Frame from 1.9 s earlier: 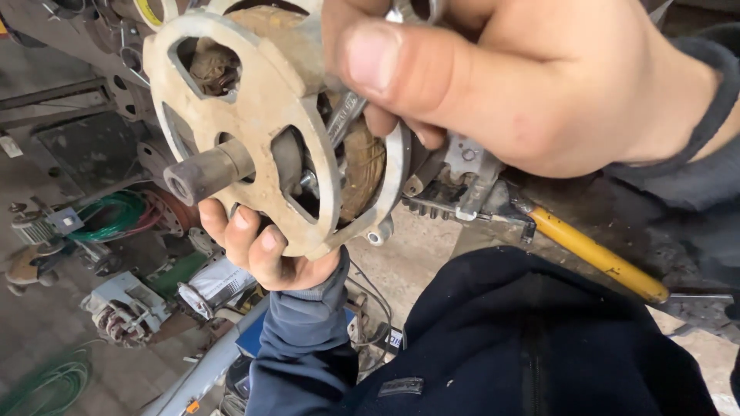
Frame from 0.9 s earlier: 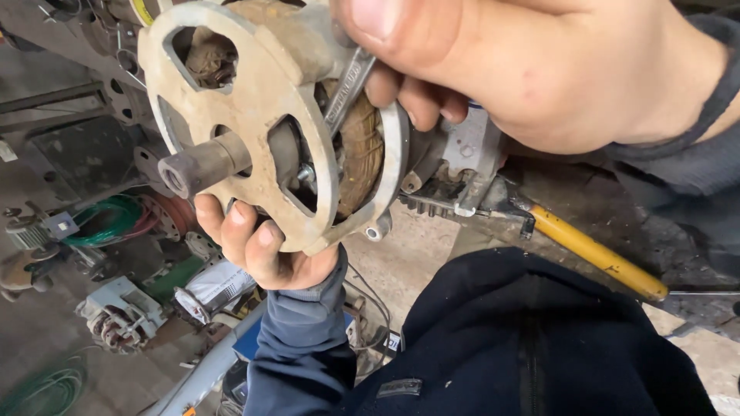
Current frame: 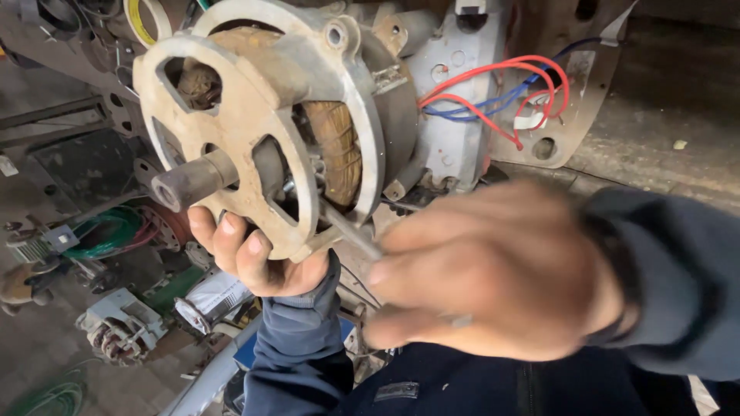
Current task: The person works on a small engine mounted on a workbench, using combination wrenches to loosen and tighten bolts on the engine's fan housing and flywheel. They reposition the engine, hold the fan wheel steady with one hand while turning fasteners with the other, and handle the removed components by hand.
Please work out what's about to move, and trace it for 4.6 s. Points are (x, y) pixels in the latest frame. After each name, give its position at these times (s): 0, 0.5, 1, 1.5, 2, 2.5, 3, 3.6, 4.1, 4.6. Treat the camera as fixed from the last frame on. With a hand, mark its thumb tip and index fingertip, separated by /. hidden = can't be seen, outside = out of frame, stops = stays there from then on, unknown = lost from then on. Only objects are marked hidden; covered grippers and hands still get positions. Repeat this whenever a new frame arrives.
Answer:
silver combination wrench: (382, 257) (344, 108) (328, 132) (416, 183) (374, 164) (376, 287) (424, 148) (375, 171) (334, 136) (365, 178)
left hand: (326, 252)/(262, 242) (324, 222)/(260, 233) (322, 204)/(251, 242) (326, 224)/(254, 233) (338, 224)/(262, 235) (333, 235)/(259, 241) (323, 227)/(256, 238) (327, 240)/(257, 239) (329, 249)/(256, 238) (327, 243)/(255, 237)
right hand: (388, 336)/(387, 278) (345, 100)/(343, 89) (305, 126)/(315, 90) (434, 198)/(454, 154) (367, 191)/(378, 147) (386, 349)/(394, 300) (456, 174)/(468, 99) (414, 196)/(387, 157) (366, 149)/(336, 130) (398, 195)/(374, 168)

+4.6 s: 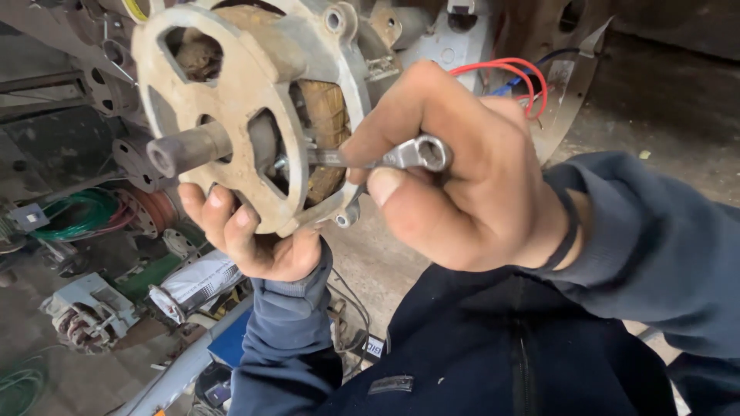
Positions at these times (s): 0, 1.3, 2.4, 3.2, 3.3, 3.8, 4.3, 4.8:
silver combination wrench: (358, 157) (357, 217) (382, 225) (412, 210) (411, 208) (395, 216) (366, 223) (368, 223)
left hand: (315, 226)/(246, 214) (304, 233)/(251, 194) (334, 209)/(277, 171) (335, 201)/(274, 163) (335, 198)/(276, 155) (344, 203)/(275, 166) (333, 214)/(268, 172) (339, 215)/(268, 161)
right hand: (388, 175)/(367, 148) (348, 229)/(306, 153) (363, 205)/(348, 158) (389, 188)/(376, 146) (386, 184)/(378, 148) (369, 192)/(365, 149) (345, 203)/(338, 152) (348, 195)/(334, 160)

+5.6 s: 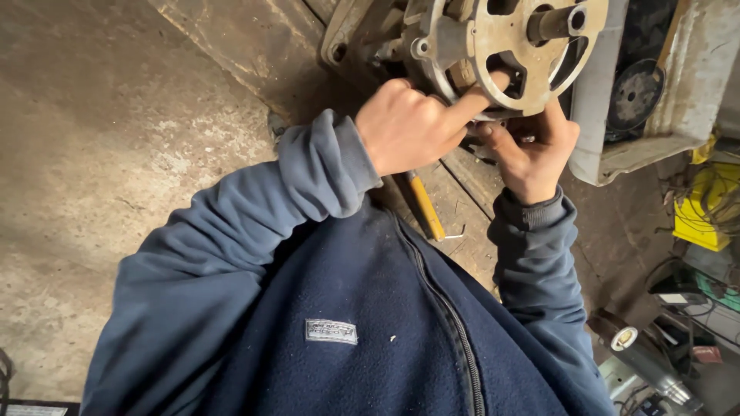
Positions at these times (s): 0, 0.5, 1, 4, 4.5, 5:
silver combination wrench: (526, 139) (528, 135) hidden hidden (523, 146) (490, 181)
left hand: (466, 120)/(496, 78) (464, 116)/(496, 66) (470, 123)/(492, 85) (465, 135)/(470, 85) (413, 95)/(427, 9) (398, 66)/(466, 9)
right hand: (488, 119)/(506, 89) (487, 117)/(504, 96) (487, 123)/(504, 104) (480, 127)/(475, 121) (489, 132)/(501, 97) (482, 145)/(508, 131)

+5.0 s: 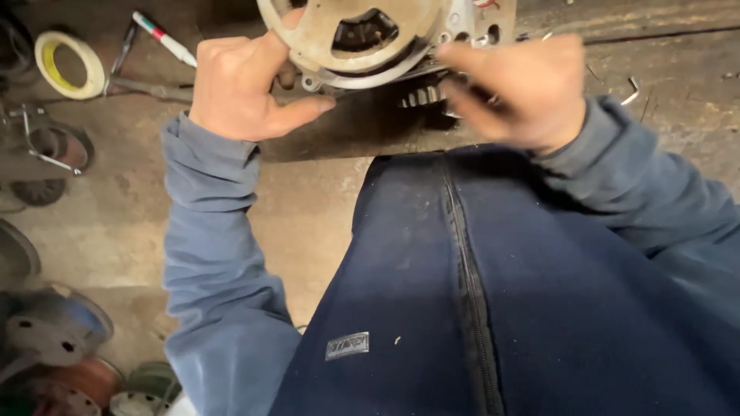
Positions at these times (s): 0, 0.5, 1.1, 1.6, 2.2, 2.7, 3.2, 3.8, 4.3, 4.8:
left hand: (322, 98)/(306, 11) (305, 79)/(311, 20) (307, 82)/(285, 53) (294, 76)/(292, 48) (307, 56)/(325, 3) (317, 68)/(310, 15) (275, 67)/(279, 41) (274, 66)/(290, 63) (286, 55)/(295, 69) (282, 56)/(296, 64)
right hand: (454, 70)/(453, 42) (372, 115)/(361, 29) (371, 123)/(365, 30) (372, 121)/(380, 67) (350, 92)/(369, 54) unknown

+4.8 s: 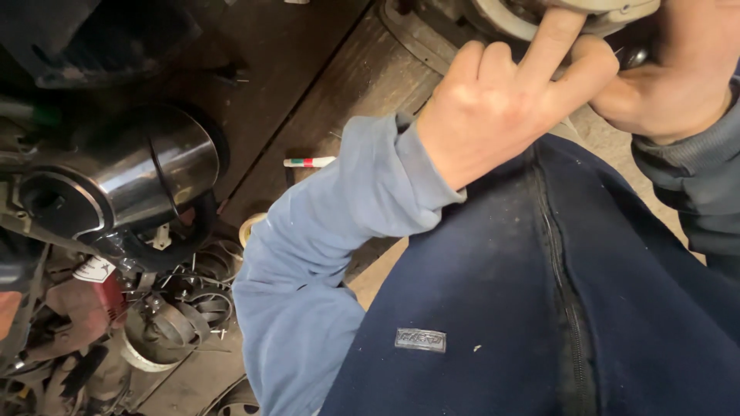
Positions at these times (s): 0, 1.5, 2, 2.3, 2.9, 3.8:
left hand: (532, 55)/(569, 43) (566, 53)/(586, 11) (545, 74)/(581, 9) (542, 70)/(579, 8) (531, 79)/(570, 14) (553, 64)/(574, 27)

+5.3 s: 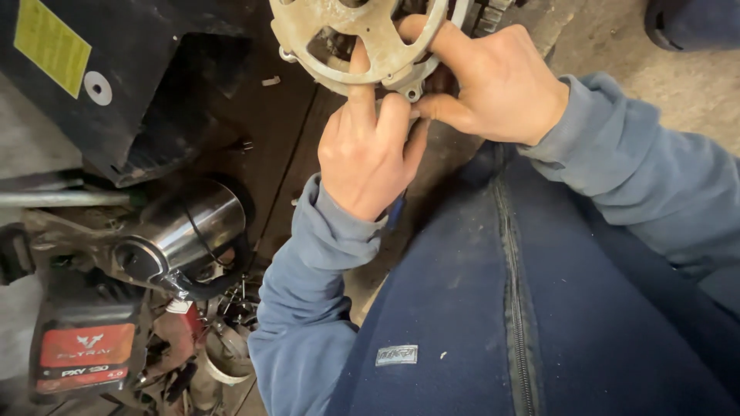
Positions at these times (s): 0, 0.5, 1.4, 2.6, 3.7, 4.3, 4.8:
left hand: (414, 114)/(393, 110) (423, 116)/(395, 114) (420, 114)/(399, 111) (407, 126)/(397, 108) (403, 126)/(397, 108) (398, 126)/(393, 106) (408, 122)/(397, 103)
right hand: (417, 108)/(410, 27) (418, 110)/(407, 29) (420, 109)/(410, 17) (429, 104)/(406, 20) (435, 111)/(407, 25) (435, 106)/(410, 18) (443, 91)/(407, 21)

